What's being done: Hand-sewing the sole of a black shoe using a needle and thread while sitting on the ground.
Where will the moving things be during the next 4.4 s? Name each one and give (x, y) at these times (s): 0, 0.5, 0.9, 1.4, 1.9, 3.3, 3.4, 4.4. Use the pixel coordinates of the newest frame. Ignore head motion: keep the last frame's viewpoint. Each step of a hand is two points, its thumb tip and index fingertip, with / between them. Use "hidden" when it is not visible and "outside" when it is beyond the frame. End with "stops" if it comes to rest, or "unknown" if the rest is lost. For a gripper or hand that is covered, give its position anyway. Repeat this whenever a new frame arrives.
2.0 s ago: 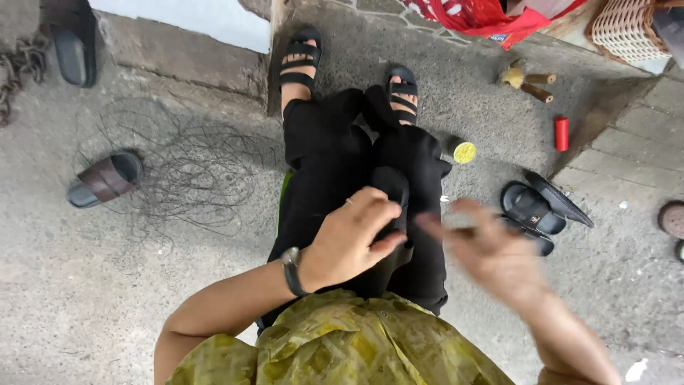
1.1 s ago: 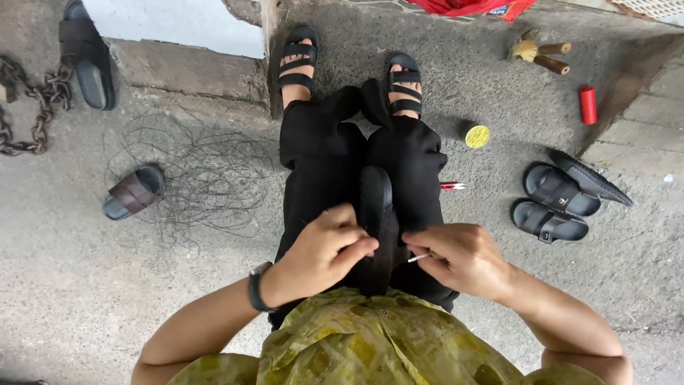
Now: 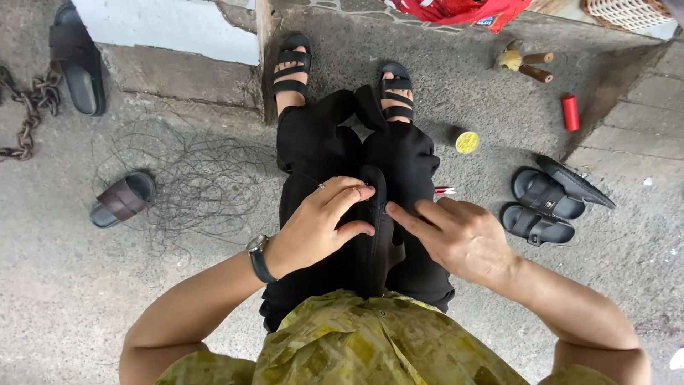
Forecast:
wooden-handled sewing awl: (389, 215) (390, 215) (384, 212) (383, 215) (400, 224) (410, 230) (406, 213) (388, 209)
black sewing thread: hidden hidden hidden (340, 185) (310, 210) (370, 174) hidden hidden
left hand: (378, 230)/(369, 196) (376, 228)/(368, 195) (384, 226)/(378, 191) (365, 225)/(358, 209) (388, 240)/(386, 238) (337, 77)/(342, 129) (323, 98)/(326, 116) (373, 228)/(354, 214)
right hand: (425, 218)/(388, 209) (423, 217)/(387, 209) (407, 217)/(382, 204) (393, 223)/(386, 208) (423, 235)/(410, 228) (407, 218)/(400, 215) (418, 221)/(402, 199) (401, 214)/(395, 202)

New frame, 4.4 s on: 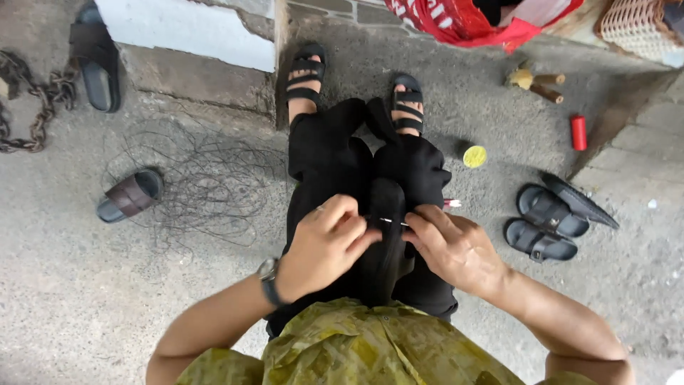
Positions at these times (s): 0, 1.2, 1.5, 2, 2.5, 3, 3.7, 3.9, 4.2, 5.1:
dark slide sandal with brown straps: (384, 240) (395, 249) (394, 243) (380, 254) (326, 190) (395, 231) (395, 231) (391, 232) (395, 230) (398, 225)
black sewing thread: hidden hidden (432, 228) hidden hidden hidden hidden (326, 167) (322, 165) hidden
left hand: (384, 243)/(367, 228) (404, 237)/(416, 221) (398, 235)/(414, 208) (389, 253)/(395, 240) (307, 181)/(315, 160) (382, 210)/(388, 231) (392, 217)/(390, 167) (395, 227)/(388, 190) (397, 225)/(393, 190) (402, 218)/(398, 200)
right hand: (412, 230)/(406, 217) (467, 235)/(427, 224) (486, 228)/(449, 218) (413, 268)/(407, 255) (552, 273)/(512, 271) (432, 242)/(422, 229) (448, 204)/(415, 195) (447, 202)/(409, 199) (442, 204)/(408, 201) (497, 205)/(430, 194)

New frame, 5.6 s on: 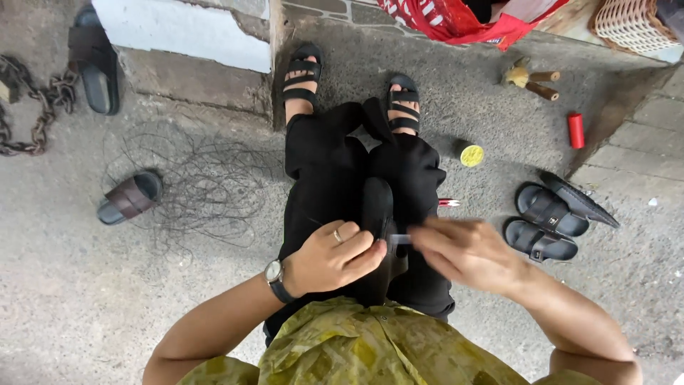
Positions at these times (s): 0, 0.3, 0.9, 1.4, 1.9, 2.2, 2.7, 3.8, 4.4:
wooden-handled sewing awl: (402, 238) (407, 230) (409, 247) (407, 219) (393, 226) (380, 221) (391, 225) (387, 225) hidden
black sewing thread: hidden (313, 220) hidden hidden (312, 188) (332, 200) (365, 218) (349, 201) (394, 230)
left hand: (382, 245)/(379, 247) (381, 241)/(369, 249) (377, 240)/(366, 242) (319, 76)/(312, 102) (384, 242)/(376, 205) (386, 239)/(377, 204) (359, 230)/(362, 223) (368, 239)/(362, 215) (382, 249)/(382, 217)
right hand: (426, 241)/(415, 247) (425, 235)/(416, 227) (411, 240)/(406, 226) (412, 229)/(405, 205) (429, 229)/(395, 221) (407, 230)/(390, 219) (398, 233)/(397, 219) (401, 232)/(396, 223) (402, 268)/(390, 263)

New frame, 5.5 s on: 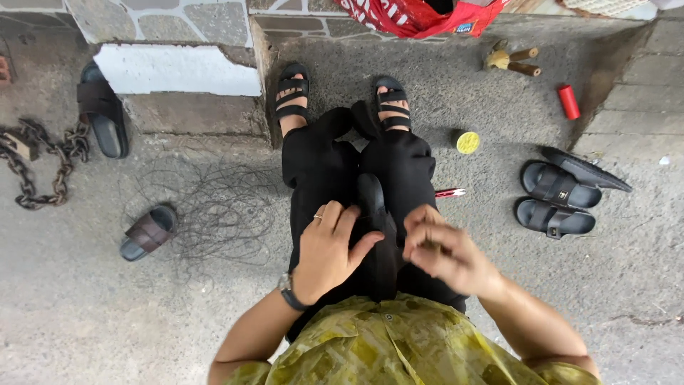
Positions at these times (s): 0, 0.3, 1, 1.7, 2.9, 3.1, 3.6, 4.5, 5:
dark slide sandal with brown straps: (377, 231) (379, 236) (379, 236) (376, 235) (382, 244) (382, 244) (382, 244) (346, 248) (345, 227)
wooden-handled sewing awl: (430, 247) (428, 261) hidden hidden (432, 222) (440, 226) (444, 244) (449, 270) (432, 326)
red thread snips: (449, 192) (449, 192) (449, 192) (457, 183) (402, 214) (406, 216) (376, 235) (437, 260) (426, 307)
black sewing thread: (371, 207) (366, 205) hidden hidden (387, 221) (363, 225) (363, 239) hidden hidden
left hand: (377, 234)/(359, 224) (290, 214)/(323, 219) (282, 183)/(290, 169) (419, 213)/(416, 209) (387, 221)/(389, 221) (355, 216)/(336, 203) (351, 244)/(352, 242) (355, 297)/(277, 230) (342, 262)/(296, 208)
right hand: (411, 255)/(404, 256) (414, 262)/(408, 266) (480, 177)/(477, 175) (450, 184)/(451, 188) (396, 220)/(397, 202) (401, 221)/(403, 206) (378, 219)/(398, 227) (417, 277)/(421, 255) (398, 325)/(423, 299)

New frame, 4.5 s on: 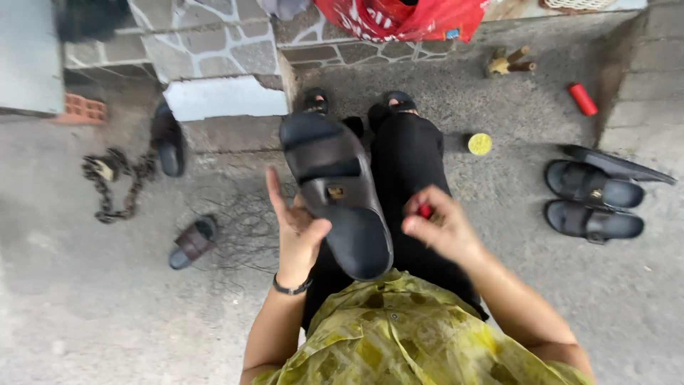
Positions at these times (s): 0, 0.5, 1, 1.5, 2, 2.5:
dark slide sandal with brown straps: (337, 195) (340, 186) (364, 221) (354, 159) (355, 172) (366, 182)
wooden-handled sewing awl: (436, 218) (416, 261) hidden hidden hidden (399, 230)
red thread snips: (424, 211) (410, 245) (452, 159) (479, 191) (464, 195) (433, 204)
left hand: (336, 222)/(274, 169) (339, 221)/(298, 170) (311, 265)/(317, 238) (372, 209)/(378, 204) (361, 220)/(335, 200) (383, 246)/(355, 208)
right hand: (404, 223)/(411, 210) (382, 261)/(404, 232) (433, 179)/(429, 152) (471, 191)/(471, 197) (463, 177)/(459, 160) (382, 230)/(383, 192)

